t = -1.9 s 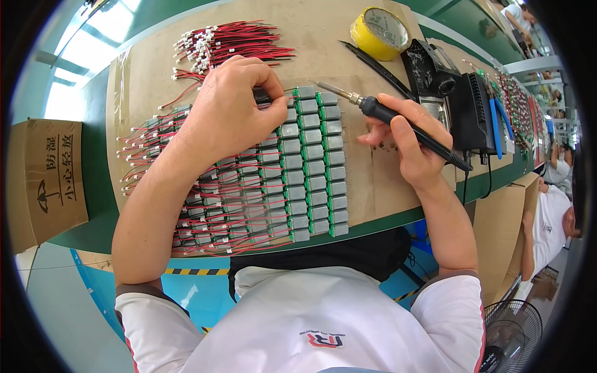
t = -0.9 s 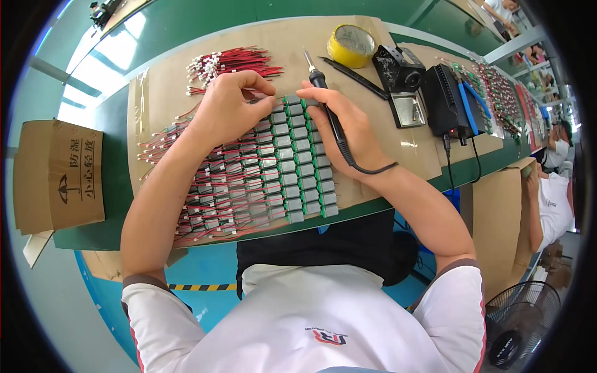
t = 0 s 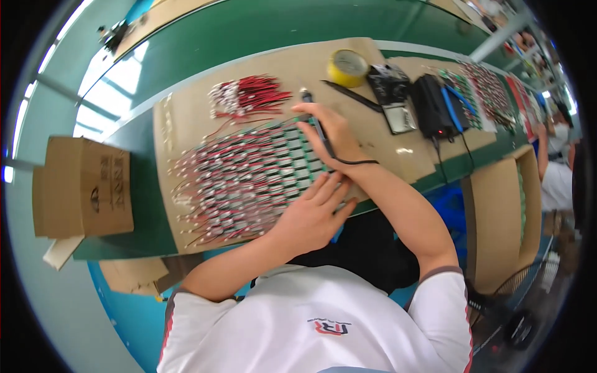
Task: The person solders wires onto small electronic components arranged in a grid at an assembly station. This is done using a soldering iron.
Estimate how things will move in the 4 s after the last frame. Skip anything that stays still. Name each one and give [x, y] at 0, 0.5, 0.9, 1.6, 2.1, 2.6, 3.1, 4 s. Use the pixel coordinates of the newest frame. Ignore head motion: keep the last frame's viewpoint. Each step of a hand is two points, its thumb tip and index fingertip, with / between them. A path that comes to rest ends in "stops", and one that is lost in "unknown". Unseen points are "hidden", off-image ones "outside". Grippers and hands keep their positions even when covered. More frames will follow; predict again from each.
black soldering iron: [315, 119] [314, 114] [289, 116] [311, 118] [300, 114] [307, 110] [330, 109] [329, 118]
red and black wire lead with white connector: hidden hidden hidden hidden hidden [210, 108] [277, 132] [280, 139]
left hand: [335, 220]/[352, 200] [333, 206]/[348, 190] [186, 139]/[185, 133] [192, 115]/[187, 112] [180, 123]/[179, 121] [204, 106]/[200, 100] [287, 137]/[282, 124] [286, 127]/[287, 131]
right hand: [302, 123]/[297, 107] [299, 119]/[299, 104] [281, 121]/[281, 112] [299, 102]/[297, 90] [295, 116]/[290, 107] [301, 118]/[298, 108] [306, 124]/[310, 108] [301, 132]/[305, 116]

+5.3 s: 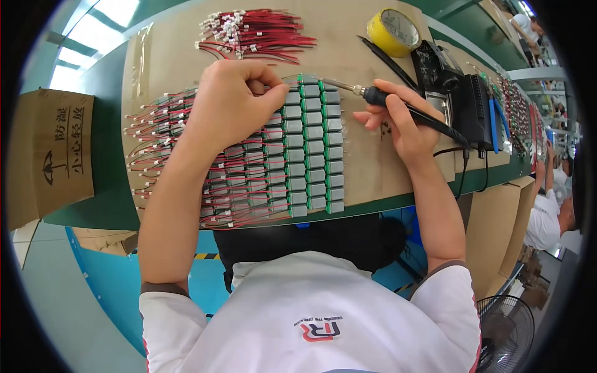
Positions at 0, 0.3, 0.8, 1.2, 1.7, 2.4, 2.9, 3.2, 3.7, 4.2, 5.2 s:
black soldering iron: [392, 103] [381, 105] [377, 106] [376, 106] [375, 106] [379, 105] [381, 102] [384, 98] [382, 92] [382, 105] [379, 108]
left hand: [282, 90]/[273, 90] [280, 88]/[273, 88] [280, 89]/[272, 88] [280, 89]/[274, 87] [282, 87]/[273, 84] [282, 87]/[272, 85] [279, 88]/[272, 86] [269, 96]/[269, 77] [252, 121]/[259, 113] [281, 92]/[280, 83] [277, 97]/[270, 91]
right hand: [387, 96]/[376, 79] [381, 101]/[365, 84] [374, 104]/[363, 86] [372, 104]/[362, 87] [371, 105]/[360, 86] [375, 103]/[365, 86] [377, 100]/[365, 82] [378, 94]/[367, 77] [376, 88]/[364, 72] [378, 100]/[366, 84] [378, 108]/[363, 90]

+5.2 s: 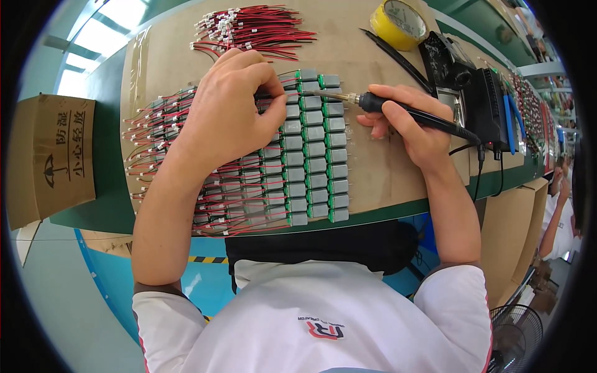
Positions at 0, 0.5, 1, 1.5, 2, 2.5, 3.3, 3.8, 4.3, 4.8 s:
black soldering iron: [388, 106] [387, 107] [386, 107] [400, 99] [333, 14] [259, 16] [364, 67] [378, 71] [367, 77] [381, 83]
red and black wire lead with white connector: [281, 87] [282, 86] [283, 85] [283, 82] hidden hidden hidden [285, 75] stops
red and black wire lead with white connector: hidden hidden hidden hidden hidden [235, 40] [309, 83] [249, 63] [295, 93] [275, 88]
left hand: [275, 96]/[267, 90] [276, 96]/[269, 94] [278, 95]/[269, 93] [276, 94]/[270, 93] [283, 97]/[277, 95] [287, 95]/[282, 92] [301, 96]/[298, 78] [279, 79]/[268, 61] [300, 104]/[299, 100] [289, 92]/[283, 92]
right hand: [386, 106]/[370, 87] [386, 106]/[368, 86] [387, 106]/[368, 85] [395, 100]/[380, 76] [307, 20]/[301, 9] [236, 37]/[236, 18] [327, 91]/[326, 55] [341, 93]/[339, 61] [324, 101]/[330, 59] [360, 93]/[350, 48]

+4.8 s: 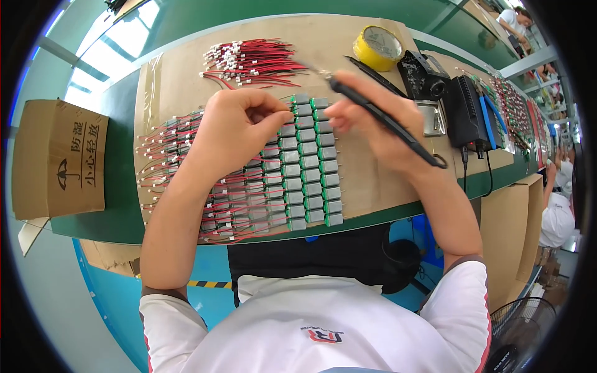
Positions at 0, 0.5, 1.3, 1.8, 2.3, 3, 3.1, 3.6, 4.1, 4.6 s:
black soldering iron: [361, 101] [376, 121] [371, 123] [371, 124] [373, 123] [376, 123] [376, 123] [377, 123] [377, 124] [374, 128]
red and black wire lead with white connector: [274, 111] [275, 118] [277, 119] [277, 120] [277, 119] [275, 119] [275, 119] [278, 126] [282, 130] [275, 131]
left hand: [286, 114]/[281, 114] [285, 119]/[276, 119] [285, 121]/[277, 120] [284, 120]/[277, 119] [285, 120]/[277, 118] [284, 121]/[277, 119] [285, 121]/[277, 120] [287, 128]/[280, 120] [284, 132]/[278, 127] [280, 133]/[273, 127]
right hand: [345, 110]/[334, 74] [373, 122]/[359, 106] [372, 123]/[354, 107] [368, 126]/[355, 110] [369, 126]/[355, 110] [373, 124]/[359, 108] [373, 123]/[359, 109] [374, 122]/[360, 108] [374, 125]/[361, 110] [372, 130]/[358, 116]

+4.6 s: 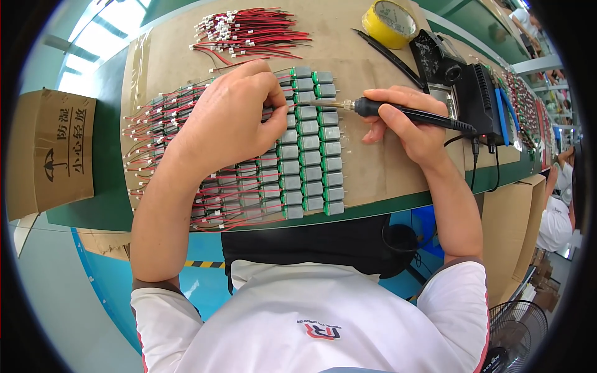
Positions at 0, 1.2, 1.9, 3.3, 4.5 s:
black soldering iron: [382, 109] [382, 109] [343, 35] [345, 64] [371, 87]
left hand: [277, 110]/[269, 104] [278, 109]/[269, 104] [278, 108]/[272, 105] [286, 92]/[284, 72] [281, 100]/[276, 95]
right hand: [381, 111]/[365, 94] [380, 110]/[364, 93] [310, 38]/[302, 25] [313, 84]/[298, 57] [343, 94]/[333, 59]

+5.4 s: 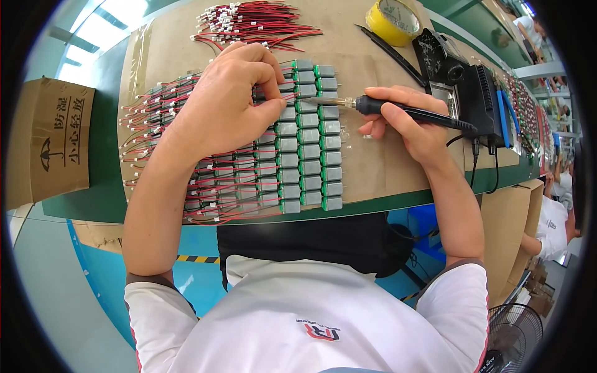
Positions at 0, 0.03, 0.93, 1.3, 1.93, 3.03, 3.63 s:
black soldering iron: [384, 107] [384, 107] [384, 108] [394, 107] [347, 88] [341, 89] [392, 120]
left hand: [275, 102]/[261, 101] [275, 102]/[261, 101] [275, 101]/[261, 101] [273, 102]/[261, 101] [275, 102]/[264, 99] [279, 99]/[270, 93] [281, 108]/[270, 102]
right hand: [385, 107]/[365, 90] [384, 107]/[365, 91] [385, 109]/[364, 90] [395, 107]/[375, 88] [321, 97]/[309, 75] [319, 94]/[308, 59] [390, 120]/[375, 103]

